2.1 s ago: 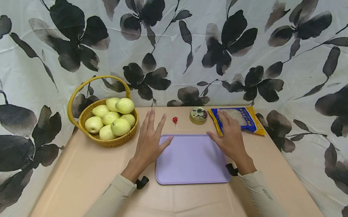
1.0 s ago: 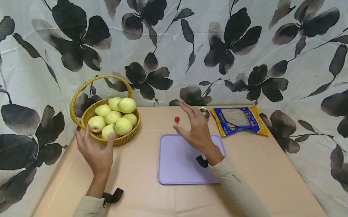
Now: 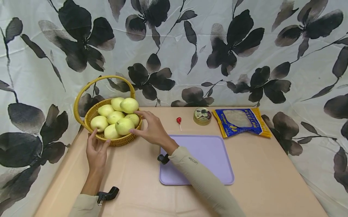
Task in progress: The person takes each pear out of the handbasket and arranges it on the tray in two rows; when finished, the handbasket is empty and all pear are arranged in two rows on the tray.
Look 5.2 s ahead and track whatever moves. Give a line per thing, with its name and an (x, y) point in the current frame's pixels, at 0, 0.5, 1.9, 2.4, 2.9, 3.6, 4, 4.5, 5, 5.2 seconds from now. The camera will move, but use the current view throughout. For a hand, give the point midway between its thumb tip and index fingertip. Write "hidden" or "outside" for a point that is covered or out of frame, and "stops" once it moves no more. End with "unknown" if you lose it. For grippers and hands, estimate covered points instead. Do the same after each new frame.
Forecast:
yellow-green pear: (125, 127) (125, 126) (147, 124) (165, 135) (169, 139) stops
right hand: (130, 121) (121, 126) (145, 124) (163, 134) (167, 138) (168, 135) (157, 122) (134, 113) (123, 107) (124, 106)

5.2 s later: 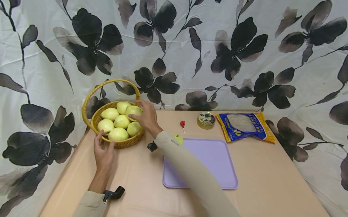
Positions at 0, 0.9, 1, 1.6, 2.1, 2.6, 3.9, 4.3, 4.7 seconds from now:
yellow-green pear: (134, 113) (133, 113) (133, 112) (133, 108) (151, 112) (174, 116) (191, 141) stops
right hand: (130, 108) (130, 111) (130, 111) (131, 107) (150, 111) (174, 116) (193, 141) (193, 142) (190, 132)

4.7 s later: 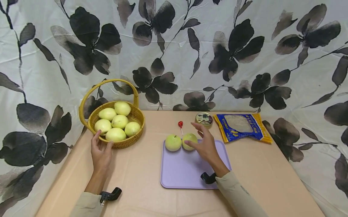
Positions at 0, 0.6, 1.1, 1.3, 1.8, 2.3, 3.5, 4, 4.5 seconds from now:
yellow-green pear: (133, 129) (133, 129) (133, 129) (133, 129) (131, 128) (131, 128) (133, 119) (142, 119) (163, 118)
right hand: (187, 132) (157, 117) (132, 118) (128, 119) (126, 125) (126, 129) (127, 118) (137, 119) (158, 118)

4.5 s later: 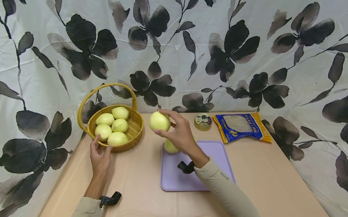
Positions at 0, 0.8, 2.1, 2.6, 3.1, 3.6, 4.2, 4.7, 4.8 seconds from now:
yellow-green pear: (160, 122) (196, 127) (201, 145) stops
right hand: (156, 121) (195, 126) (200, 145) (202, 143) (188, 127) (159, 120) (127, 123) (113, 132) (112, 133)

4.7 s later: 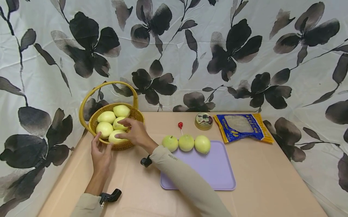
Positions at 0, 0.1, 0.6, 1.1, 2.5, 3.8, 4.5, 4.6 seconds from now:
yellow-green pear: (118, 137) (118, 137) (118, 137) (117, 136) (127, 122) (177, 121) (208, 124) (212, 126)
right hand: (114, 130) (113, 131) (112, 134) (112, 136) (123, 118) (178, 118) (210, 122) (213, 123)

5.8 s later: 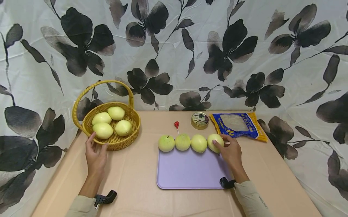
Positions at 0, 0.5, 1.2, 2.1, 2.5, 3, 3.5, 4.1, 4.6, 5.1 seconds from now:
yellow-green pear: (123, 128) (123, 128) (123, 128) (123, 128) (123, 128) (122, 128) (121, 126) (123, 123) (138, 133) (154, 145)
right hand: (217, 138) (218, 131) (181, 112) (127, 113) (117, 120) (116, 126) (117, 125) (119, 121) (134, 132) (152, 147)

